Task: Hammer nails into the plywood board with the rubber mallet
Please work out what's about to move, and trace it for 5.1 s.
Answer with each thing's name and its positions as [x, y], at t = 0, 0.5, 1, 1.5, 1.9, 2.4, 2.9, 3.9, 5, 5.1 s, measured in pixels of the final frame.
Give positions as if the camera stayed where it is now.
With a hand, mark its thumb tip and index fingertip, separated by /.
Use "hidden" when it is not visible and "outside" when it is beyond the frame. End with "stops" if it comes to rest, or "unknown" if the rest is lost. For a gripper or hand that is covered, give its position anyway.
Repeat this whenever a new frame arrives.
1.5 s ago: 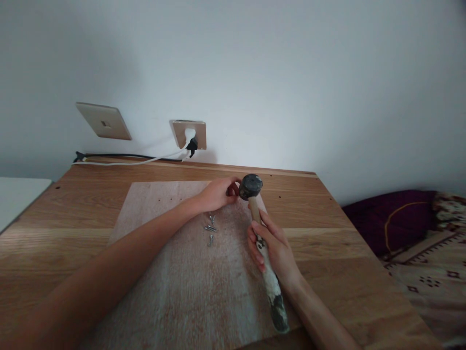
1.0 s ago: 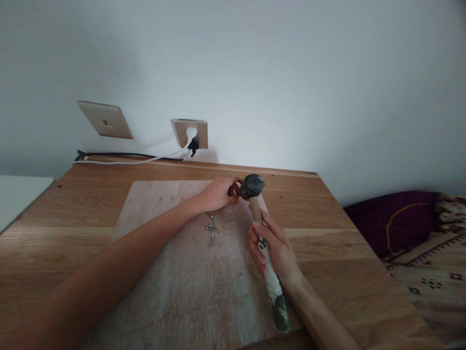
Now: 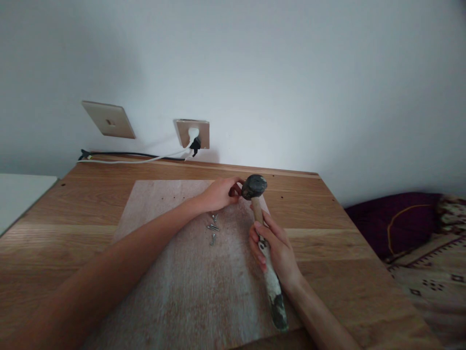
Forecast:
rubber mallet with white-stained handle: [263, 242] [263, 242] [262, 242] [264, 244] [263, 244] [265, 243] [264, 242] [256, 242] [251, 245] [252, 246]
small metal nail: hidden hidden hidden [213, 217] [223, 205] [234, 192] [233, 193] [228, 192] hidden hidden
left hand: [237, 199]/[246, 187] [239, 199]/[246, 185] [238, 199]/[246, 187] [208, 220]/[218, 231] [218, 213]/[225, 215] [229, 194]/[233, 195] [229, 194]/[234, 196] [225, 196]/[233, 187] [211, 207]/[218, 208] [208, 217]/[217, 222]
right hand: [254, 222]/[254, 225] [254, 223]/[253, 223] [252, 222]/[251, 225] [252, 224]/[250, 216] [252, 225]/[248, 215] [251, 225]/[249, 214] [251, 226]/[248, 214] [241, 222]/[237, 213] [239, 227]/[235, 219] [238, 227]/[234, 218]

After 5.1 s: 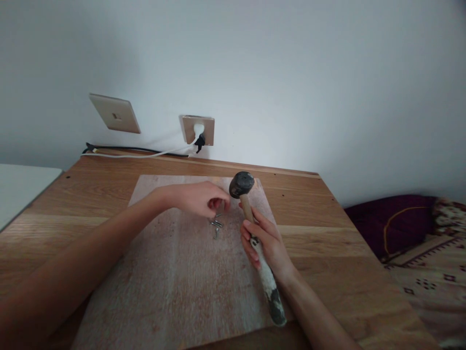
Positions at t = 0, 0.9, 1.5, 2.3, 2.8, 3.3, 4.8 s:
rubber mallet with white-stained handle: [255, 239] [256, 238] [254, 237] [240, 238] [246, 236] [248, 236] [228, 236]
small metal nail: [216, 215] [220, 186] [222, 190] [216, 189] hidden hidden hidden
small metal nail: hidden hidden hidden hidden [218, 225] [208, 183] [206, 188]
left hand: [212, 211]/[221, 216] [212, 191]/[220, 191] [220, 194]/[221, 195] [217, 194]/[224, 183] [213, 224]/[214, 227] [204, 186]/[206, 190] [211, 196]/[218, 186]
right hand: [242, 221]/[238, 213] [246, 221]/[245, 220] [244, 220]/[242, 215] [228, 221]/[231, 225] [236, 218]/[234, 213] [237, 218]/[235, 209] [215, 220]/[216, 218]

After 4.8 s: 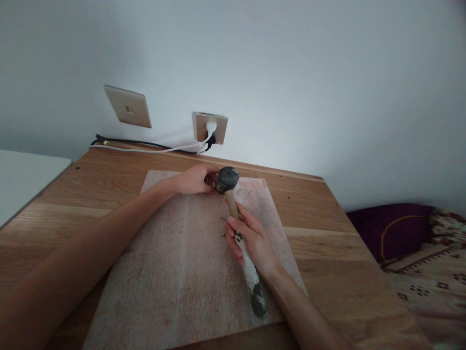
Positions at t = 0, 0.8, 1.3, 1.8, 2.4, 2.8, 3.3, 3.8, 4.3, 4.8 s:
rubber mallet with white-stained handle: [240, 234] [241, 234] [240, 236] [249, 231] [260, 230] [259, 231] [259, 231] [255, 233] [233, 235] [232, 236]
right hand: [227, 217]/[227, 216] [229, 220]/[226, 212] [227, 221]/[226, 216] [239, 216]/[236, 203] [254, 212]/[252, 198] [253, 212]/[251, 198] [252, 212]/[250, 197] [248, 215]/[245, 201] [220, 218]/[220, 214] [219, 219]/[222, 219]

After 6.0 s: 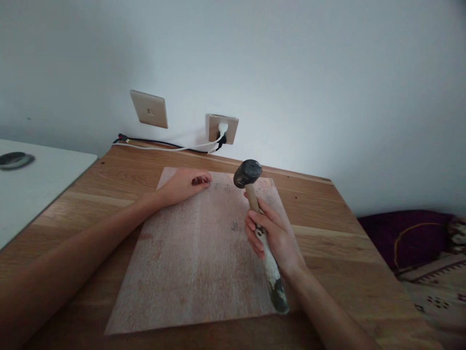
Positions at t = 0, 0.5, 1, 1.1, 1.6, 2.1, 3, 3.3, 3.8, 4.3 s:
rubber mallet with white-stained handle: [260, 228] [244, 223] [228, 223] [228, 224] [227, 227] [276, 228] [259, 226] [253, 226] [256, 226] [230, 220]
left hand: [207, 184]/[210, 185] [207, 186]/[208, 187] [206, 187]/[208, 179] [206, 186]/[209, 178] [205, 186]/[209, 178] [237, 224]/[238, 227] [195, 184]/[196, 188] [197, 183]/[198, 188] [198, 181]/[200, 182] [198, 185]/[203, 178]
right hand: [248, 212]/[244, 203] [231, 209]/[228, 198] [215, 208]/[218, 208] [213, 208]/[218, 210] [213, 211]/[216, 213] [265, 209]/[261, 194] [248, 209]/[243, 197] [243, 208]/[240, 200] [245, 209]/[243, 202] [217, 203]/[220, 201]

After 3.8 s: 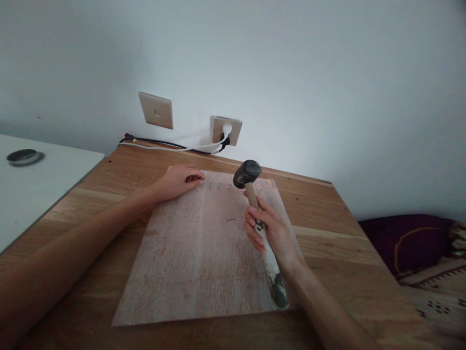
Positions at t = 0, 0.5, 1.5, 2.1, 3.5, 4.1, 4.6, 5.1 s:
rubber mallet with white-stained handle: [259, 225] [235, 218] [248, 215] [267, 221] [211, 219] [218, 227] [266, 255] [250, 247]
small metal nail: [230, 220] [230, 220] [230, 220] hidden [190, 181] [191, 182] hidden hidden
left hand: [202, 181]/[203, 182] [203, 184]/[207, 177] [206, 189]/[209, 183] [228, 230]/[224, 234] [192, 185]/[194, 176] stops
right hand: [249, 208]/[247, 201] [223, 202]/[224, 200] [236, 199]/[235, 192] [258, 205]/[254, 195] [196, 207]/[199, 201] [202, 214]/[203, 201] [258, 233]/[254, 230] unknown

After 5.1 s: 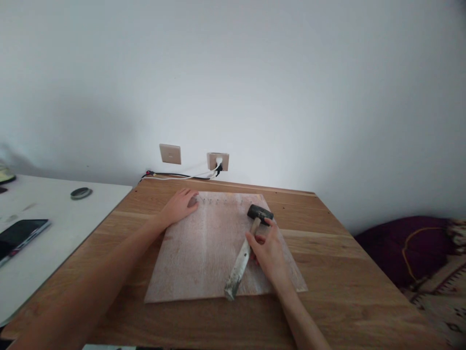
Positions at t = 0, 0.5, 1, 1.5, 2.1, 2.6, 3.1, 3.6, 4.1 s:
rubber mallet with white-stained handle: [243, 242] [232, 236] stops
plywood board: [222, 240] [222, 240] [250, 240] [312, 246] [243, 242] [204, 240] stops
left hand: [197, 202]/[199, 197] [191, 220]/[187, 212] [216, 239]/[211, 232] [276, 268]/[273, 248] [195, 246]/[193, 239] [167, 197]/[168, 197] [191, 191]/[193, 193] [183, 196]/[190, 200] [187, 199]/[191, 202]

